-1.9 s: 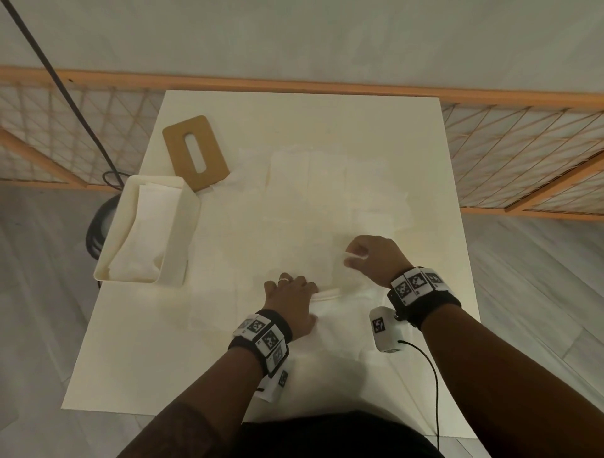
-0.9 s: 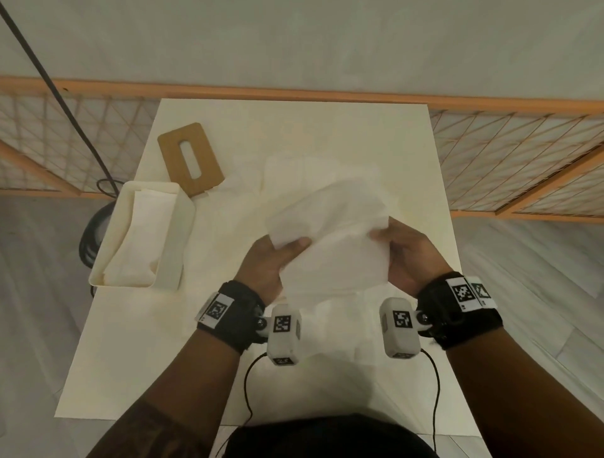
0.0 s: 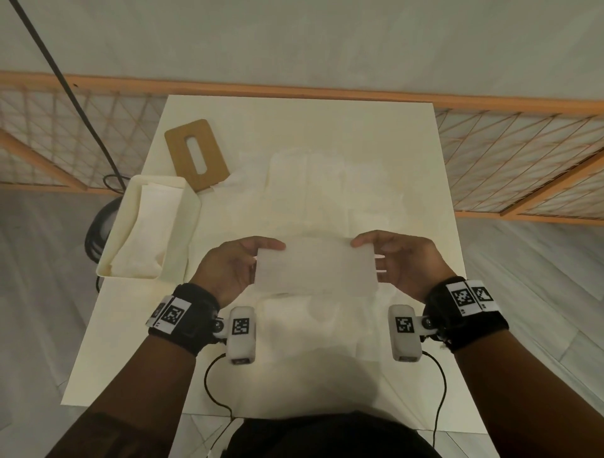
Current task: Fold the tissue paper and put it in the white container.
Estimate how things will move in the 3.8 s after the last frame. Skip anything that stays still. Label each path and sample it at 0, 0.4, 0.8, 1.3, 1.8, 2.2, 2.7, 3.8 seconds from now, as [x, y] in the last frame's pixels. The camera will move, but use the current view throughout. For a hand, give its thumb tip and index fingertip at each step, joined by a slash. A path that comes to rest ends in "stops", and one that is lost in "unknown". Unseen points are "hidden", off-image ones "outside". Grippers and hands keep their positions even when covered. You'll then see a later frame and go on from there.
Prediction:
white tissue sheet: [316, 266] [317, 308] [321, 311] [329, 314] stops
white tissue sheet: hidden [368, 238] [368, 238] [368, 238] [382, 232] [383, 225] [380, 233] [351, 229]
left hand: [257, 258]/[281, 248] [273, 308]/[287, 307] [287, 317]/[286, 306] [316, 316]/[312, 284] [315, 316]/[313, 285] [330, 302]/[311, 273] [348, 221]/[332, 191] [312, 213]/[316, 207]
right hand: [378, 247]/[354, 247] [362, 306]/[352, 302] [364, 272]/[363, 268] [369, 249]/[381, 246] [393, 241]/[410, 230] [392, 238]/[397, 211] [408, 215]/[412, 208] [389, 189]/[373, 205]

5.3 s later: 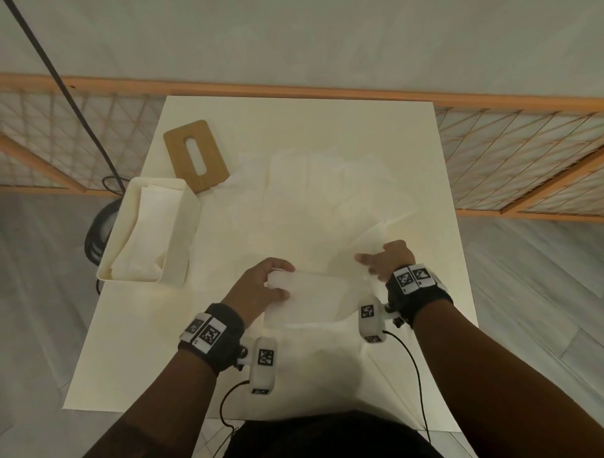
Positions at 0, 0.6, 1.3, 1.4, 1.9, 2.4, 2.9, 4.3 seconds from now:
white tissue sheet: [316, 297] [324, 309] [330, 310] [327, 318] [327, 318] [327, 318] hidden hidden
white tissue sheet: [377, 227] [392, 215] [370, 227] [368, 231] [356, 242] [341, 246] [331, 301] [325, 318]
left hand: [291, 297]/[294, 271] [283, 321]/[293, 301] [301, 300]/[297, 294] [297, 304]/[292, 289] [325, 253]/[313, 210] [330, 250]/[335, 228] [296, 313]/[292, 304] [312, 315]/[315, 296]
right hand: [355, 255]/[383, 251] [419, 208]/[421, 212] [394, 219]/[391, 197] [386, 207]/[381, 193] [377, 206]/[363, 196] [361, 190]/[355, 186] [367, 279]/[371, 281] [328, 262]/[338, 265]

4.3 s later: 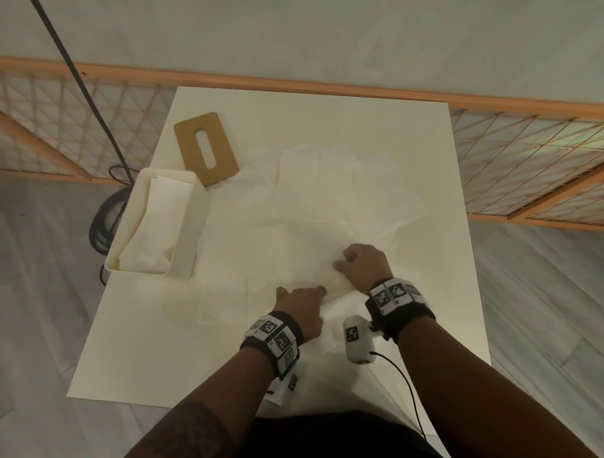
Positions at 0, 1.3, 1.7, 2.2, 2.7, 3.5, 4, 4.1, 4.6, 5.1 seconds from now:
white tissue sheet: [316, 257] [353, 249] [345, 259] [333, 253] [338, 263] [322, 313] [304, 316] stops
white tissue sheet: hidden hidden hidden hidden hidden [281, 257] [256, 259] [255, 244] [338, 249] [330, 266]
left hand: [319, 314]/[321, 296] [288, 208]/[311, 223] [300, 231]/[303, 235] [285, 235]/[288, 227] [276, 258]/[293, 256] [285, 329]/[291, 318] [296, 320]/[293, 294] [295, 315]/[291, 297] [303, 229]/[307, 223] [296, 252]/[292, 250]
right hand: [336, 261]/[347, 265] [384, 228]/[393, 235] [389, 221]/[370, 230] [372, 256]/[364, 247] [392, 258]/[375, 255] [353, 284]/[351, 278] [279, 264]/[291, 270] [294, 245]/[296, 253] [370, 232]/[347, 232] [363, 264]/[359, 251]

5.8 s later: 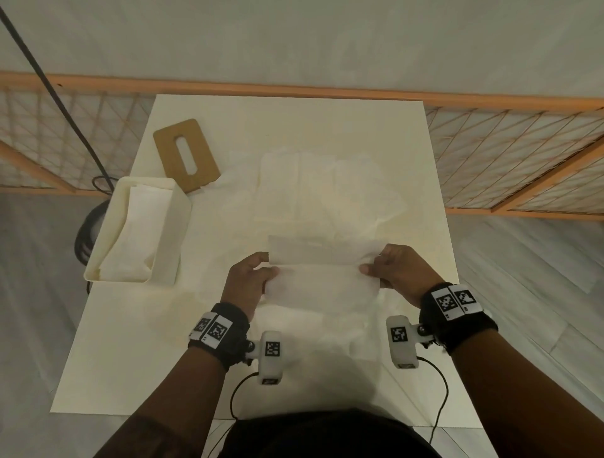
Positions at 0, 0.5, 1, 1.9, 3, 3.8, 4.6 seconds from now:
white tissue sheet: [321, 274] [324, 278] [313, 308] [315, 309] [313, 279] [311, 303] [311, 328]
left hand: [276, 273]/[284, 260] [270, 264]/[274, 274] [264, 301]/[277, 302] [278, 283]/[284, 290] [273, 286]/[280, 280] [270, 294]/[277, 290] [291, 325]/[297, 290]
right hand: [362, 267]/[358, 258] [381, 262]/[373, 255] [349, 283]/[345, 274] [347, 278]/[340, 276] [360, 280]/[349, 272] [354, 293]/[346, 281] [320, 279]/[288, 259]

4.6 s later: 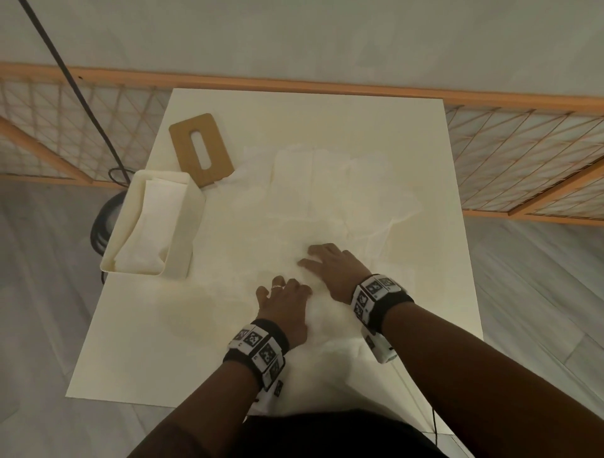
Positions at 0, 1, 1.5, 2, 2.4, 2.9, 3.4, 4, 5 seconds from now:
white tissue sheet: hidden [336, 273] [352, 262] [381, 255] [368, 249] [338, 246] [299, 290] hidden [259, 356]
left hand: [301, 323]/[307, 289] [295, 328]/[306, 314] [331, 257]/[336, 224] [338, 257]/[364, 226] [349, 232]/[335, 227] [295, 194]/[302, 195] [288, 226]/[283, 229] [255, 252]/[257, 243] [257, 305]/[257, 312]
right hand: [331, 279]/[300, 257] [356, 256]/[354, 253] [371, 244]/[364, 239] [365, 245]/[374, 247] [384, 224]/[376, 226] [333, 231]/[344, 239] [366, 206]/[354, 200] [339, 274]/[337, 227] [334, 310]/[341, 310]

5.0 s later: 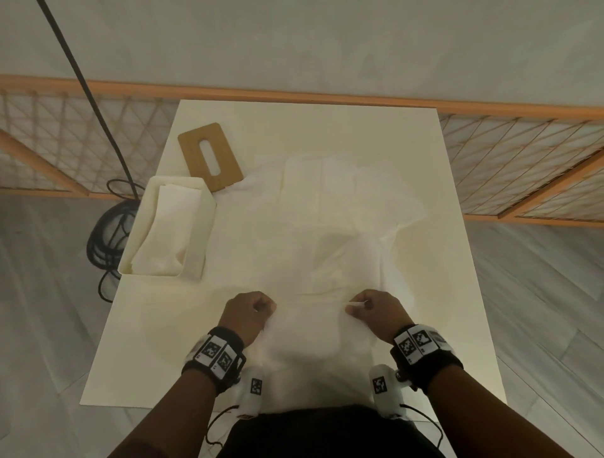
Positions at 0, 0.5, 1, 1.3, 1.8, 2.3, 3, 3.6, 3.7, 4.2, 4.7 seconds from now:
white tissue sheet: [310, 329] [339, 316] [339, 316] [339, 316] [339, 316] hidden hidden hidden hidden hidden hidden
white tissue sheet: [363, 264] [362, 261] [360, 242] [332, 244] [320, 261] [315, 310] [329, 332] stops
white tissue sheet: hidden hidden hidden hidden hidden [340, 250] [340, 250] [340, 250] [340, 250] [344, 248] [329, 236]
left hand: [273, 304]/[273, 311] [300, 315]/[303, 294] [299, 214]/[344, 245] [291, 241]/[276, 212] [265, 260]/[281, 233] [281, 312]/[284, 310] [323, 330]/[314, 297] [315, 325]/[319, 304] stops
right hand: [348, 306]/[354, 307] [371, 250]/[378, 236] [386, 185]/[376, 199] [369, 218]/[366, 216] [378, 246]/[358, 247] [354, 312]/[345, 301] [331, 316]/[336, 294] [322, 277]/[342, 260] [337, 276]/[367, 255] [356, 268]/[380, 252] [357, 248]/[349, 245]

